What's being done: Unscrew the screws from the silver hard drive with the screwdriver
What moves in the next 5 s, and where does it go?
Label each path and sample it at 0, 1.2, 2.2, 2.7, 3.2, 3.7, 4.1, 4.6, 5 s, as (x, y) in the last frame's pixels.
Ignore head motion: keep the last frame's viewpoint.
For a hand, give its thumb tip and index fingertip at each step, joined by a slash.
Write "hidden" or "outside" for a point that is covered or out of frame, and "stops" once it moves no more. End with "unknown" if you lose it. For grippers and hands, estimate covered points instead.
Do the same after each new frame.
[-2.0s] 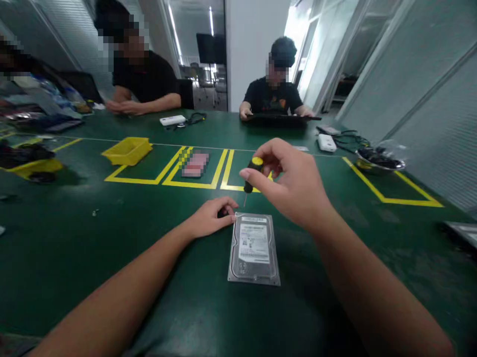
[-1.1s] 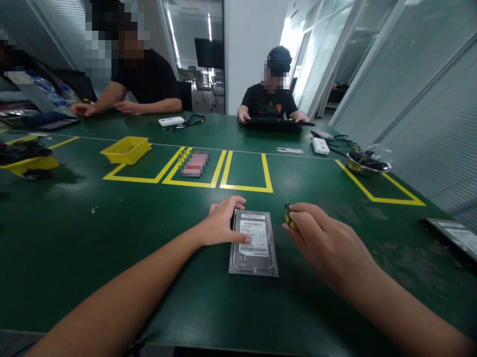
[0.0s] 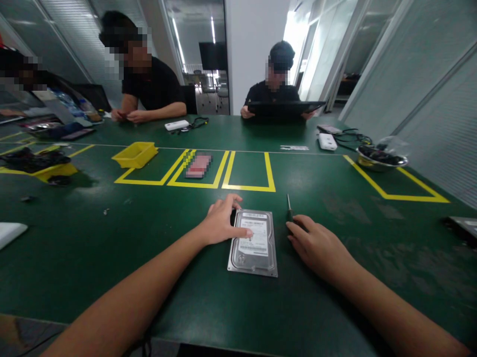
left hand: (252, 235)/(242, 202) (251, 229)/(243, 199) (252, 228)/(245, 200) (252, 228)/(245, 201) (252, 228)/(245, 200) (252, 228)/(245, 201) (251, 224)/(246, 201) (207, 190)/(202, 185) (118, 212)/(110, 217)
right hand: (295, 235)/(288, 226) (266, 264)/(262, 247) unknown

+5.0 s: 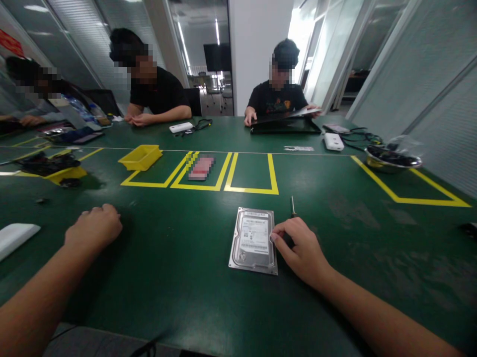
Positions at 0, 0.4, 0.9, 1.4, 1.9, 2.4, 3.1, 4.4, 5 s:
left hand: (122, 215)/(115, 220) (122, 219)/(116, 221) (117, 219)/(115, 222) (119, 214)/(118, 218) (132, 199)/(131, 194) (214, 198)/(217, 195) (269, 205)/(272, 205) (263, 209)/(263, 211) (269, 210)/(271, 211)
right hand: (275, 235)/(275, 239) (276, 234)/(275, 238) (276, 235)/(275, 238) (277, 236)/(275, 239) (274, 241)/(269, 231) (262, 279)/(257, 243) (263, 277)/(258, 240) (261, 283)/(255, 244) (262, 283)/(255, 243)

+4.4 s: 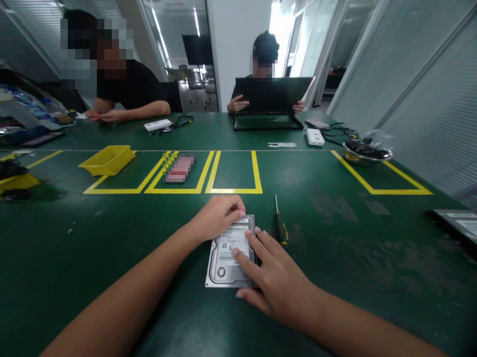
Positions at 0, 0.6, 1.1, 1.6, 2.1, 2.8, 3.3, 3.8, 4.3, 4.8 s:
left hand: (242, 213)/(242, 215) (248, 214)/(251, 215) (249, 212)/(253, 213) (248, 213)/(255, 213) (251, 212)/(255, 213) (250, 213)/(253, 214) (252, 209)/(254, 211) stops

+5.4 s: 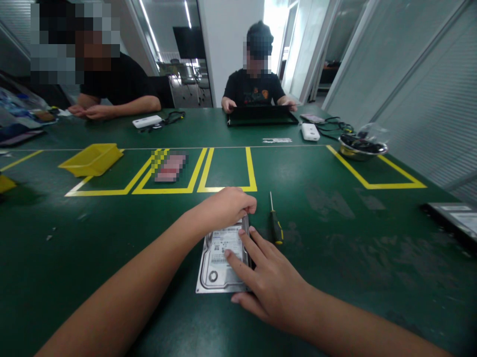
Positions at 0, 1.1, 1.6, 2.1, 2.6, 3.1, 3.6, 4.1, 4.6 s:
left hand: (246, 210)/(248, 214) (247, 210)/(251, 212) (242, 212)/(251, 209) (244, 211)/(251, 209) (245, 211)/(252, 210) (244, 211)/(252, 207) (231, 187)/(231, 187) (245, 231)/(248, 225) (243, 234)/(245, 236)

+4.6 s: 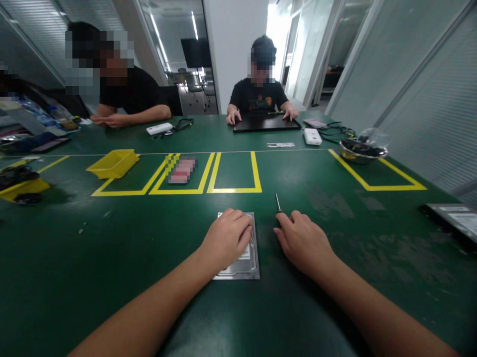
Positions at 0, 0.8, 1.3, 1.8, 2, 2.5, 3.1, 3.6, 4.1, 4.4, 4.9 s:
black and yellow screwdriver: (280, 213) (288, 205) (293, 203) (284, 174) (280, 173) (272, 183) (268, 185) (267, 186) (266, 186) (262, 186) (257, 187)
right hand: (278, 228)/(279, 222) (283, 217)/(279, 209) (292, 205)/(288, 190) (279, 170)/(287, 151) (280, 157)/(280, 148) (273, 174)/(275, 165) (270, 177)/(273, 170) (269, 178)/(270, 172) (268, 180)/(268, 173) (266, 180)/(260, 170) (262, 177)/(250, 173)

